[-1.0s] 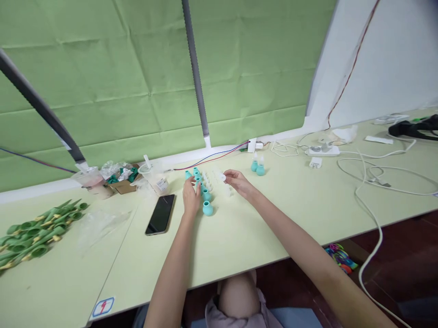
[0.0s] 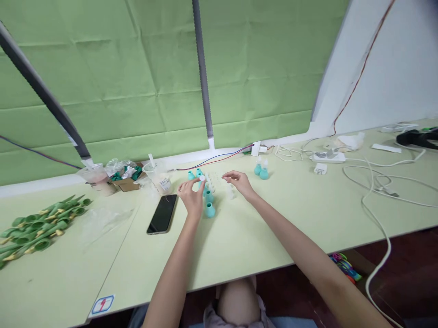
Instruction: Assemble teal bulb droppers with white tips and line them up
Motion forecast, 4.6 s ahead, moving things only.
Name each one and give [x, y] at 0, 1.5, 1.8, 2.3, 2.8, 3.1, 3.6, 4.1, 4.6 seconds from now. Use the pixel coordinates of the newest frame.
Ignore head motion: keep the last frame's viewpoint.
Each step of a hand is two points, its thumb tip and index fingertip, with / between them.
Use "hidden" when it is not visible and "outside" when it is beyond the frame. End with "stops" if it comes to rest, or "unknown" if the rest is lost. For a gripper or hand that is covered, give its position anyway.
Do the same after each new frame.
white dropper cap: [203, 179] [218, 187] [220, 186] [219, 188] [224, 191] stops
left hand: [205, 182]/[202, 181] [218, 189]/[216, 188] [218, 189]/[217, 187] [217, 189]/[217, 186] [219, 193]/[224, 189] [219, 193]/[224, 190] [218, 193]/[224, 186] [219, 190]/[222, 188] [221, 190]/[223, 187]
right hand: [225, 179]/[223, 178] [222, 184]/[222, 187] [223, 186]/[223, 186] [221, 186]/[222, 188] [226, 192]/[222, 188] [227, 193]/[224, 189] [224, 192]/[222, 189] [226, 189]/[221, 188] [227, 184]/[219, 188]

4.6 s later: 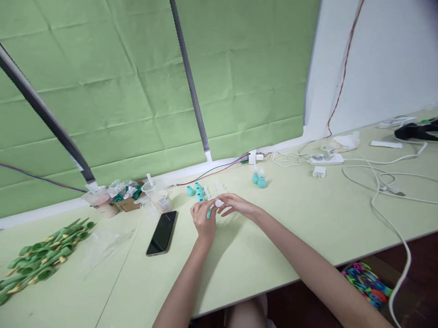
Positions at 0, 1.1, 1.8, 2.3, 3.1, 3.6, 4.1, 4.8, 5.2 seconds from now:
white dropper cap: [218, 203] hidden [246, 196] [246, 196] [246, 196] [246, 196] [246, 196] hidden hidden
translucent white dropper tip: hidden [212, 205] [212, 205] [212, 205] [212, 205] [206, 196] [196, 196] [209, 200] [211, 199]
left hand: [216, 204]/[217, 201] [186, 199]/[187, 198] [189, 199]/[191, 198] [189, 199]/[191, 198] [192, 198]/[193, 196] [210, 200]/[206, 192] [194, 194]/[198, 193] [212, 200]/[213, 194] [216, 201]/[215, 195]
right hand: [220, 197]/[215, 202] [248, 193]/[246, 189] [211, 200]/[210, 201] [211, 202]/[211, 201] [232, 209]/[229, 205] [205, 192]/[211, 197] [218, 203]/[216, 200] [215, 198]/[217, 197] [216, 198]/[219, 198]

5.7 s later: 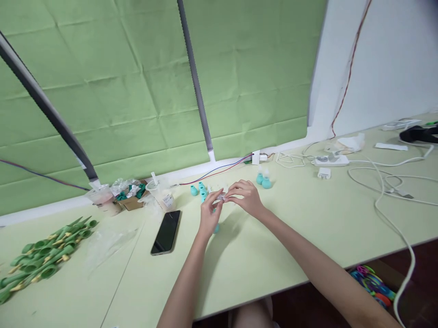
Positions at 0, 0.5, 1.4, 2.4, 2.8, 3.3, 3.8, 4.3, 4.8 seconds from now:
white dropper cap: hidden hidden hidden hidden [237, 193] [230, 198] [228, 200] stops
left hand: [224, 201]/[224, 189] [220, 198]/[219, 191] [224, 200]/[226, 201] [221, 202]/[221, 197] [224, 203]/[223, 198] [226, 202]/[224, 197] [226, 204]/[226, 199] stops
right hand: [224, 199]/[225, 198] [224, 201]/[221, 193] [225, 200]/[223, 197] [247, 195]/[246, 189] [235, 193]/[233, 189] [229, 197]/[228, 193] [228, 200]/[227, 198] stops

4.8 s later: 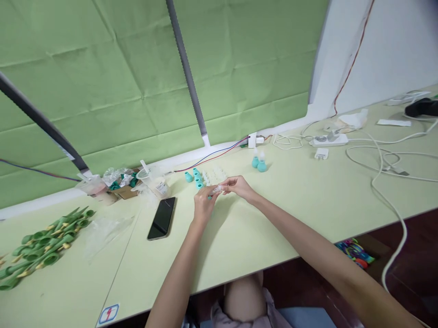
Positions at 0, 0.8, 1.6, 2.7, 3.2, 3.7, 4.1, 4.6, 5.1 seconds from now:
right hand: [221, 188]/[220, 186] [220, 185]/[220, 183] [222, 193]/[226, 192] [224, 192]/[227, 191] [223, 190]/[226, 190] [223, 187]/[225, 185] [221, 186]/[222, 183] [224, 191]/[229, 191] [222, 191]/[227, 189]

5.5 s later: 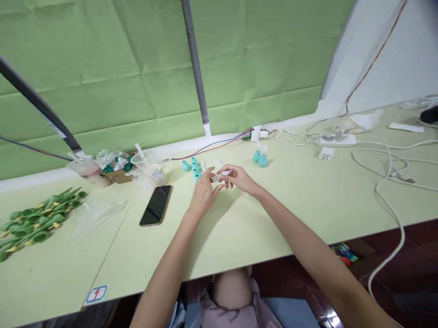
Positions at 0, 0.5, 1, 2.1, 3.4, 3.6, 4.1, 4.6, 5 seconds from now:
teal bulb: hidden [203, 202] [191, 180] [213, 184] [213, 186] [212, 185] [216, 186] [214, 183] [212, 182]
white dropper cap: [223, 175] [229, 168] [227, 172] [225, 179] [223, 183] [223, 180] [224, 181] [223, 176] [206, 170]
translucent white dropper tip: [217, 178] [227, 170] [222, 173] [220, 181] [218, 184] [218, 182] [220, 183] [219, 179] [208, 175]
left hand: [221, 185]/[215, 169] [207, 205]/[205, 197] [189, 172]/[197, 169] [219, 187]/[215, 185] [220, 189]/[214, 186] [219, 187]/[215, 184] [219, 187]/[215, 186] [219, 183]/[217, 181] [206, 177]/[211, 170]
right hand: [221, 176]/[219, 174] [231, 164]/[229, 168] [223, 173]/[220, 174] [219, 184]/[219, 183] [216, 185]/[215, 184] [216, 183]/[216, 182] [217, 184]/[217, 183] [218, 181]/[217, 172] [212, 191]/[208, 169]

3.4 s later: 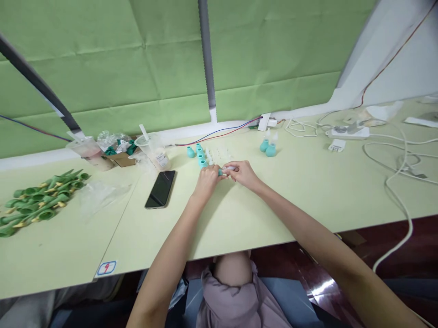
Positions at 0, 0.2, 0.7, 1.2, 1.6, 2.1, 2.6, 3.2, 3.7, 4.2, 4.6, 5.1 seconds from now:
teal bulb: [220, 171] [219, 170] [223, 171] [223, 168] [223, 165] [236, 154] [249, 149] [283, 153] stops
white dropper cap: [231, 169] [231, 165] [232, 166] [232, 161] [216, 153] [235, 137] [247, 135] [280, 140] [283, 141] stops
translucent white dropper tip: [225, 169] [226, 167] [228, 168] [228, 164] [219, 158] [236, 144] [247, 140] [281, 145] stops
left hand: [227, 175]/[220, 172] [227, 172]/[222, 170] [227, 173]/[222, 172] [227, 169]/[225, 167] [215, 162]/[219, 155] [191, 158]/[189, 151] [193, 161]/[192, 156] stops
right hand: [223, 171]/[222, 170] [224, 168]/[223, 168] [225, 169]/[224, 169] [226, 166]/[225, 157] [220, 175]/[216, 153] [231, 162]/[230, 154] [241, 153]/[243, 147] [277, 155]/[281, 151] [276, 154]/[282, 152] [275, 155]/[281, 152] [275, 155]/[279, 152] [276, 152]/[288, 146]

